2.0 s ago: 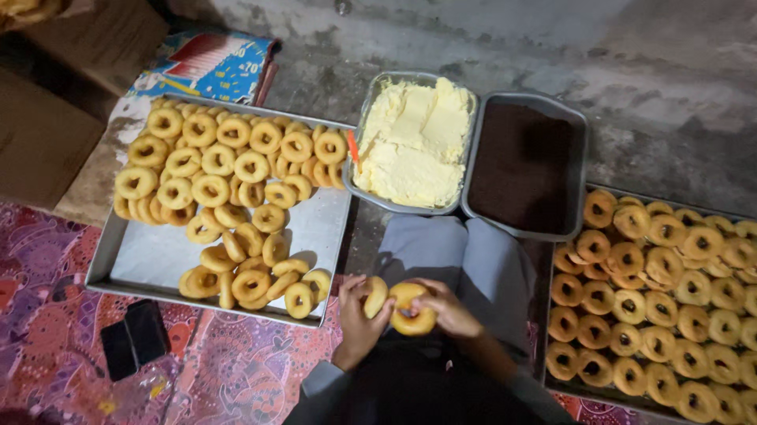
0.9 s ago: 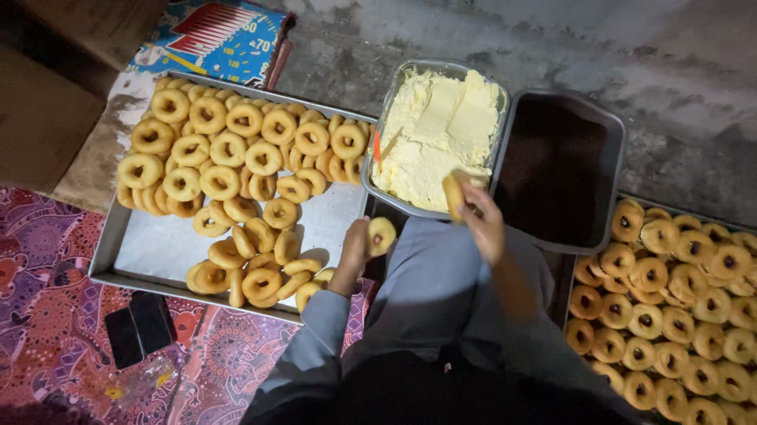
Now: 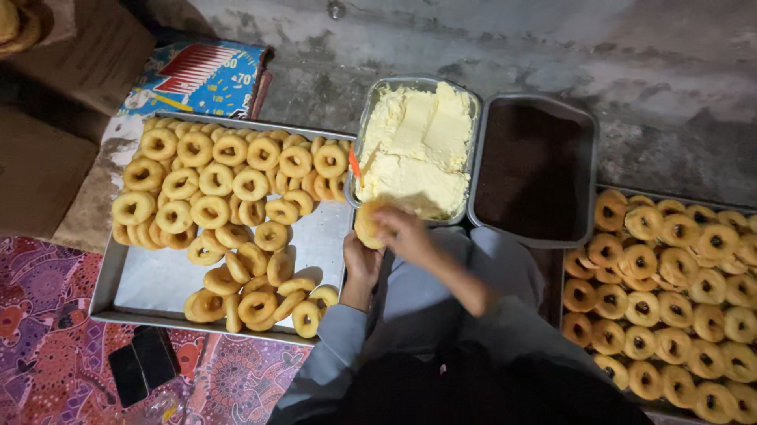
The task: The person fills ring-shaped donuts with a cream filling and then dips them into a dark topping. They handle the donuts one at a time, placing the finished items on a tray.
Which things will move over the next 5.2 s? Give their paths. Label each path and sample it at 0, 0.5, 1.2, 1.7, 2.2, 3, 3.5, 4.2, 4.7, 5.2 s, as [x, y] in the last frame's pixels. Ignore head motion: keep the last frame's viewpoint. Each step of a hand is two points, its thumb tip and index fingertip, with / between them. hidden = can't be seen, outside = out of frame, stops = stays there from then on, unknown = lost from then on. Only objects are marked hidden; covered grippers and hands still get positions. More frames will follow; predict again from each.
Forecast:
golden ring donut: [368, 234] [373, 232] [368, 228] [394, 231] [504, 213] [527, 199] [643, 239] hidden hidden hidden
golden ring donut: [373, 222] [382, 207] [414, 185] [434, 214] [542, 214] [544, 191] [644, 230] [726, 290] [713, 283] [713, 283]
golden ring donut: [297, 287] [297, 287] [297, 287] [297, 287] [297, 287] [297, 287] [297, 287] [297, 287] [297, 287] [343, 282]
left hand: [354, 230]/[368, 217] [351, 228]/[369, 217] [349, 234]/[360, 220] [378, 231]/[391, 219] [500, 213]/[499, 218] [504, 198]/[517, 195] [492, 211]/[494, 200] [259, 308]/[269, 301] [296, 288]/[277, 277] [308, 265]/[296, 253]
right hand: [383, 229]/[379, 211] [392, 226]/[388, 206] [412, 198]/[408, 184] [433, 232]/[432, 214] [550, 217]/[551, 204] [550, 207]/[557, 191] [661, 250]/[657, 244] [745, 286]/[740, 284] [624, 253]/[641, 250] [441, 249]/[445, 238]

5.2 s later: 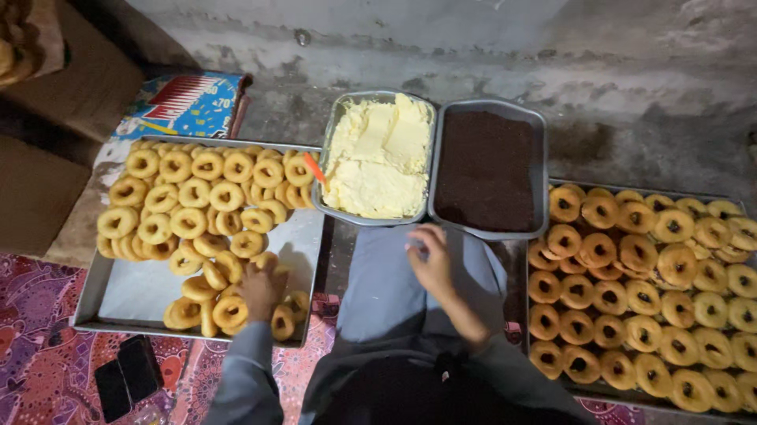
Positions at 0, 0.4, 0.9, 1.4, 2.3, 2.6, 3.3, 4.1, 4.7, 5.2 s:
golden ring donut: [323, 285] [364, 277] [338, 265] [337, 242] [348, 246] [355, 245] [455, 215] [469, 203] [534, 235] [562, 289]
golden ring donut: [263, 264] [378, 262] [347, 251] [346, 214] [376, 197] [367, 232] [504, 214] [505, 194] [540, 227] [565, 280]
left hand: [290, 275]/[279, 264] [344, 266]/[357, 262] [319, 252]/[340, 246] [311, 238]/[333, 227] [320, 241]/[343, 233] [333, 238]/[355, 230] [455, 214]/[456, 215] [455, 206]/[467, 200] [483, 211]/[476, 197] [302, 276]/[301, 270]
right hand: [409, 246]/[412, 235] [384, 249]/[376, 246] [354, 266]/[347, 245] [352, 228]/[347, 215] [370, 213]/[362, 201] [371, 248]/[361, 235] [506, 214]/[503, 207] [510, 208]/[510, 193] [553, 238]/[551, 230] [575, 277]/[577, 278]

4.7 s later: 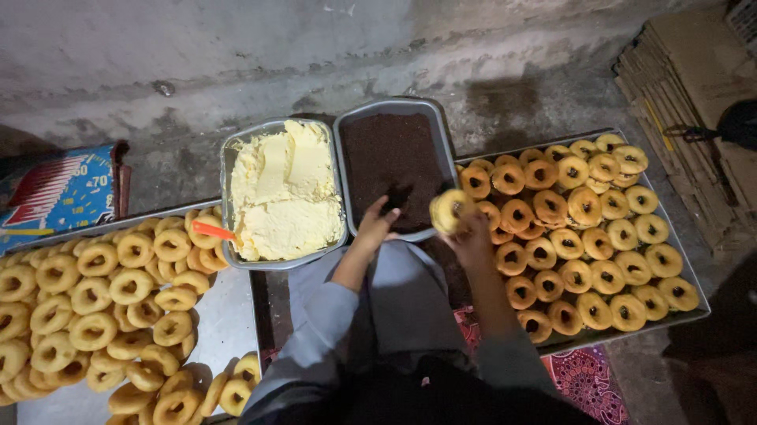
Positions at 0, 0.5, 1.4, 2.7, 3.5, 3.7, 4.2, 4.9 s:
golden ring donut: [451, 217] [492, 256] stops
golden ring donut: [452, 209] [492, 247] stops
golden ring donut: [144, 377] [144, 377] [144, 364] [279, 300] [267, 284] stops
golden ring donut: [160, 360] [160, 360] [156, 347] [285, 288] [269, 254] [277, 237] [284, 228] [266, 269]
left hand: [395, 211]/[386, 198] [234, 338]/[232, 332] [169, 340]/[149, 355] [266, 303]/[272, 276] [242, 292]/[258, 273] [250, 291]/[262, 276] [249, 290]/[264, 269] [254, 284]/[266, 266]
right hand: [465, 216]/[462, 209] [499, 242]/[501, 242] [381, 275]/[376, 264] [292, 297]/[284, 279] [274, 276]/[260, 264] [276, 260]/[266, 247] [279, 251]/[272, 237] [280, 278]/[267, 265]

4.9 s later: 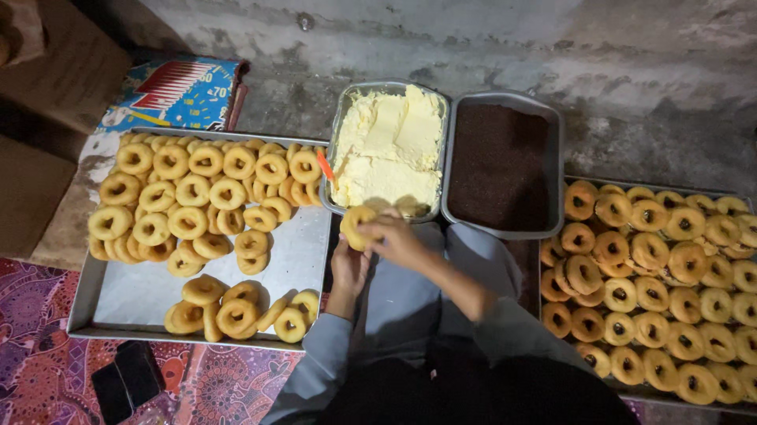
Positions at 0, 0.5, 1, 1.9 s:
golden ring donut: [354, 235] [353, 236] [415, 227] [487, 195]
golden ring donut: [360, 224] [381, 197] [447, 202] [527, 183]
left hand: [341, 234]/[355, 222] [340, 239]/[350, 226] [402, 227]/[414, 217] [473, 198]/[485, 194]
right hand: [373, 237]/[367, 221] [381, 219]/[373, 207] [450, 219]/[451, 206] [529, 200]/[533, 185]

